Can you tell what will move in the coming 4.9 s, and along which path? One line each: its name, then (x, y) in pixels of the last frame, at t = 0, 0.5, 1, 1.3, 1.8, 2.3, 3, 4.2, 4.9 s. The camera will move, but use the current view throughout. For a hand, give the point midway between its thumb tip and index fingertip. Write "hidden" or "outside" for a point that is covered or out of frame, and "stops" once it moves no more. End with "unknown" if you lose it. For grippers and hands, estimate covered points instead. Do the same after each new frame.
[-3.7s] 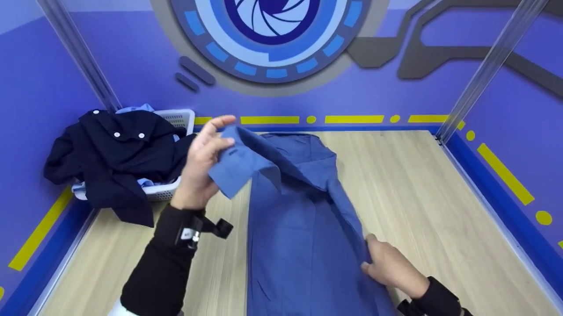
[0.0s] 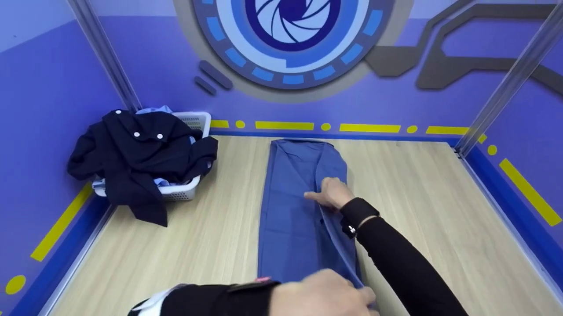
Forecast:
blue button-up shirt: (305, 219) (309, 224) (308, 225) (308, 229) (308, 232) (307, 227) stops
right hand: (320, 197) (336, 187) (345, 228) (351, 285) (341, 304) (338, 224) (327, 219) (323, 188) (314, 276)

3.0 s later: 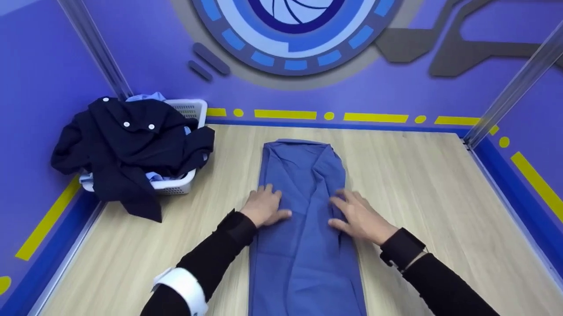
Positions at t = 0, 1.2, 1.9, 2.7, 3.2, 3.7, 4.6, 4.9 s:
blue button-up shirt: (304, 228) (310, 223) (306, 225) (307, 232) (307, 237) (307, 242) (306, 238) (307, 236)
left hand: (289, 206) (316, 176) (310, 166) (322, 187) (309, 197) (303, 211) (297, 200) (303, 177)
right hand: (331, 216) (326, 182) (317, 277) outside unknown

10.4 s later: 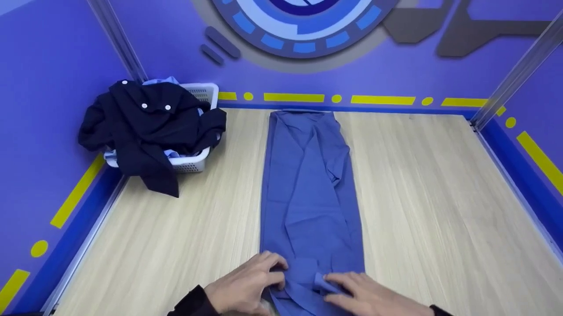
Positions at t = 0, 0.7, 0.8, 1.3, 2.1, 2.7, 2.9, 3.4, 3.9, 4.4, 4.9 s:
blue button-up shirt: (311, 209) (310, 205) (310, 205) (311, 202) (310, 200) (309, 200) (310, 202) (310, 202) (310, 204) (310, 211) (309, 195)
left hand: (281, 301) (276, 276) (273, 276) (270, 277) (291, 268) (286, 272) (285, 287) (287, 277) (281, 281) (279, 241) (276, 187)

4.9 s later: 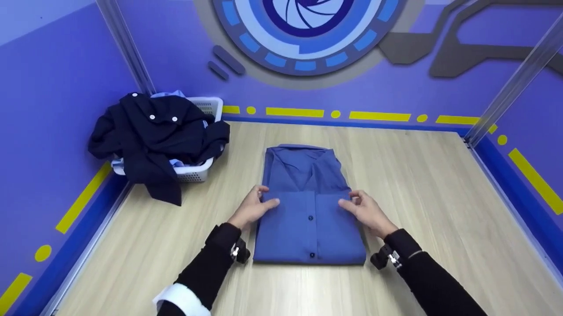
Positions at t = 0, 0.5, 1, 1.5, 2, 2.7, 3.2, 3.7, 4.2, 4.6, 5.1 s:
blue button-up shirt: (308, 206) (309, 204) (308, 206) (308, 206) (309, 209) (305, 230) (311, 243) (313, 233) stops
left hand: (276, 197) (276, 200) (294, 250) (285, 247) (282, 246) (275, 279) (273, 216) (279, 193) (298, 203) (310, 233) (303, 239)
right hand: (347, 201) (347, 206) (330, 232) (344, 245) unknown

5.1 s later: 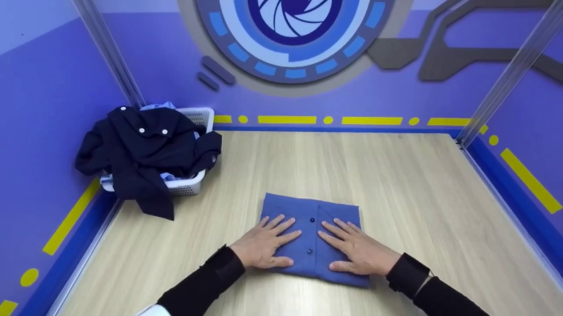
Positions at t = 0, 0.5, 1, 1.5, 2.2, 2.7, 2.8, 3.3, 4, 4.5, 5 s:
blue button-up shirt: (311, 239) (311, 239) (312, 240) (317, 249) (308, 242) (301, 234) (304, 238) (313, 244) stops
left hand: (299, 249) (278, 252) (270, 248) (273, 222) (279, 220) (276, 263) (287, 275) (316, 266) (284, 224) (282, 245) (280, 225)
right hand: (327, 253) (350, 263) (360, 251) (363, 226) (345, 270) (340, 234) (339, 230) (345, 223) (354, 267) (356, 253) (356, 248)

